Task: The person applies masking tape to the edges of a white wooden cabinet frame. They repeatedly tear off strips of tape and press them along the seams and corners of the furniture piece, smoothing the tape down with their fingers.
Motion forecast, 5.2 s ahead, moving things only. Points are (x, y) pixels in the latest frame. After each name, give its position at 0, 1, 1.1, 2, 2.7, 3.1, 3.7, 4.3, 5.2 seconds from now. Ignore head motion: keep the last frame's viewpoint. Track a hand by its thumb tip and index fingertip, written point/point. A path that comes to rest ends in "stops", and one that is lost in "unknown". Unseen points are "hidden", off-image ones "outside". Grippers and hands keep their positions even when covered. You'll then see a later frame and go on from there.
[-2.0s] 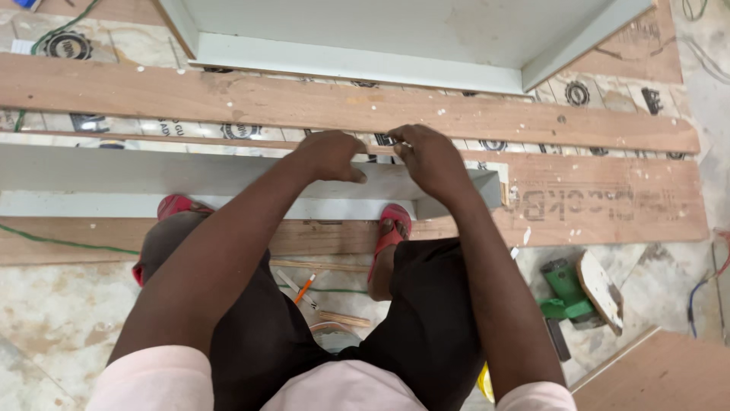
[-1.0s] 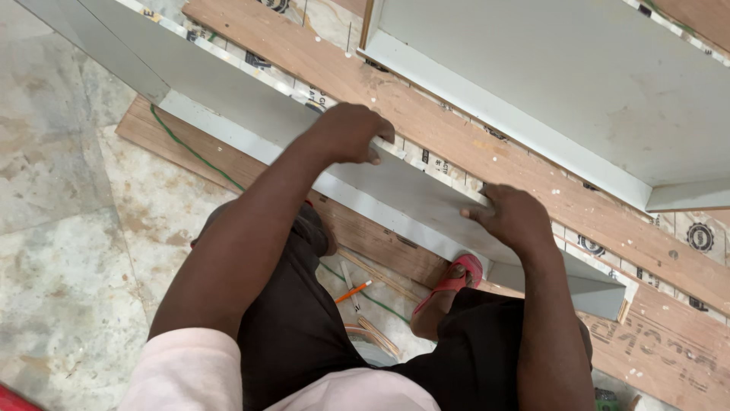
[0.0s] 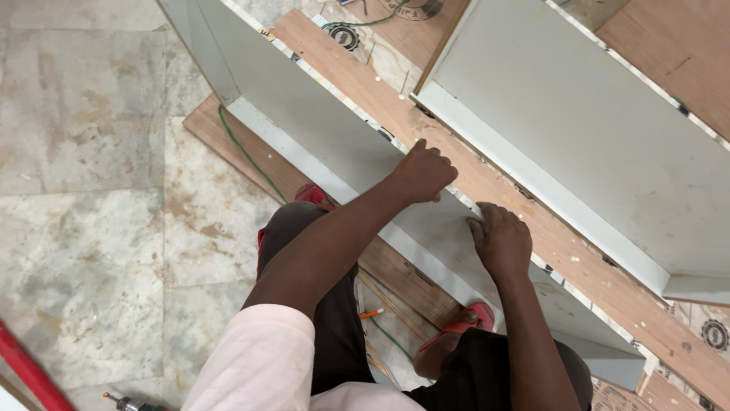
long narrow white wooden cabinet frame: (348, 154) (380, 176) (384, 182) (414, 201) (413, 198) (411, 195) (411, 194) (411, 189) (380, 181)
left hand: (434, 198)/(438, 180) (435, 195)/(425, 172) (441, 177)/(428, 166) (487, 198)/(465, 189) (536, 268)/(517, 250) (536, 267)/(517, 252) (536, 266)/(518, 252) (547, 264)/(529, 243) (367, 128)/(381, 130)
right hand: (469, 221)/(481, 207) (475, 227)/(491, 215) (476, 227)/(489, 214) (669, 349)/(671, 344) (615, 327)/(628, 323) (625, 325)/(622, 314) (656, 313)/(628, 310) (643, 300)/(650, 302) (485, 228)/(498, 215)

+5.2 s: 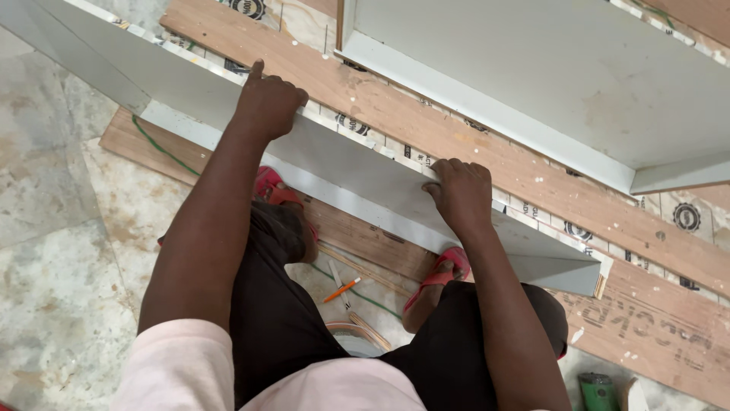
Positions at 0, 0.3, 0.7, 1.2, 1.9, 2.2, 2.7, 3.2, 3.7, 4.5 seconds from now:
long narrow white wooden cabinet frame: (314, 160) (315, 153) (324, 163) (322, 172) (326, 171) (326, 169) (328, 170) (318, 172) (329, 169) (404, 202)
left hand: (279, 106)/(298, 104) (300, 125)/(308, 114) (316, 132)/(322, 123) (292, 137)/(290, 131) (306, 156)/(305, 130) (327, 158)/(326, 134) (324, 153)/(320, 133) (320, 156)/(317, 133) (285, 109)/(299, 108) (404, 171)/(404, 172)
right hand: (425, 187)/(436, 170) (422, 187)/(435, 170) (421, 187)/(427, 171) (420, 175)/(414, 163) (422, 186)/(418, 168) (415, 191)/(423, 170) (414, 191)/(423, 172) (412, 192)/(422, 175) (425, 196)/(437, 180) (552, 222)/(562, 220)

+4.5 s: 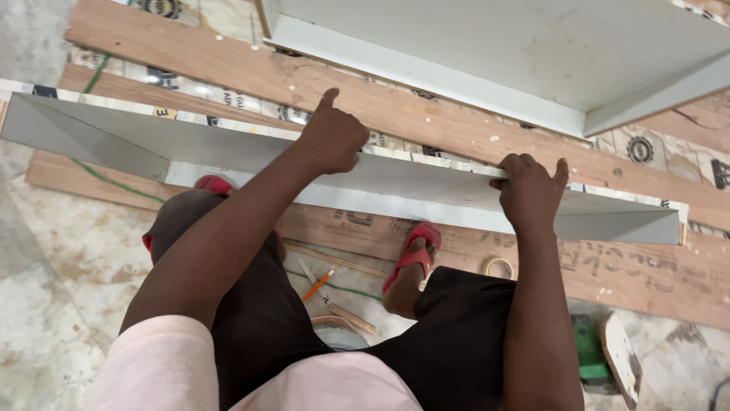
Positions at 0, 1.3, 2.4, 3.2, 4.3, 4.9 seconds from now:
long narrow white wooden cabinet frame: (354, 185) (297, 170) (266, 198) (241, 193) (175, 182) (222, 193)
left hand: (346, 153)/(346, 155) (331, 150)/(316, 146) (326, 147)/(298, 150) (299, 112)/(274, 129) (72, 77)/(58, 66) (82, 88)/(66, 84)
right hand: (498, 176)/(506, 172) (377, 151)/(384, 152) (351, 155)/(362, 154) (315, 134)/(321, 133) (274, 117)/(287, 118) (277, 119)/(286, 118)

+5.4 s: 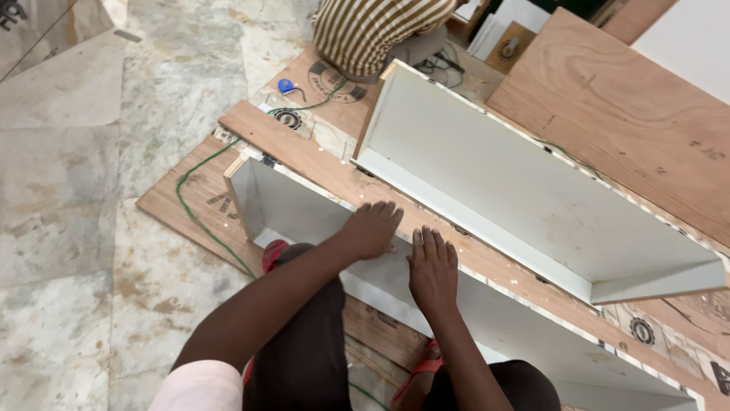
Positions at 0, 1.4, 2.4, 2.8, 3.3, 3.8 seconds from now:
long narrow white wooden cabinet frame: (399, 280) (536, 146) stops
left hand: (392, 252)/(396, 210) (423, 286)/(425, 278) (399, 247)/(392, 256) (415, 240)/(407, 240) (437, 221)/(424, 224) (398, 200)/(382, 201)
right hand: (409, 256)/(419, 232) (436, 300)/(443, 287) (441, 300)/(444, 286) (447, 295)/(448, 291) (433, 220)/(428, 228) (402, 196)/(409, 212)

